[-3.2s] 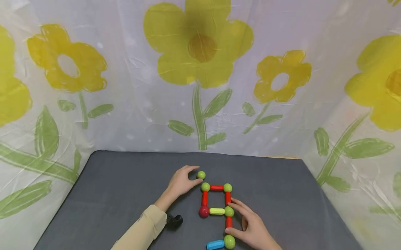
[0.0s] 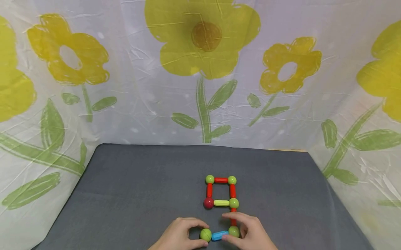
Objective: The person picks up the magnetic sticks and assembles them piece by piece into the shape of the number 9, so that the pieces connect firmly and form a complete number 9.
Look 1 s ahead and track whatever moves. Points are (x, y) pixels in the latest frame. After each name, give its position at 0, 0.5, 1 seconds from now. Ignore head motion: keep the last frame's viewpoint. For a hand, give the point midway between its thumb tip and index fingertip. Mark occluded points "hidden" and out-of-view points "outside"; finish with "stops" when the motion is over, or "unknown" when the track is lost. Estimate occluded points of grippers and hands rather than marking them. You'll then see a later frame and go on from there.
right hand: (217, 223) (214, 235) (214, 233)

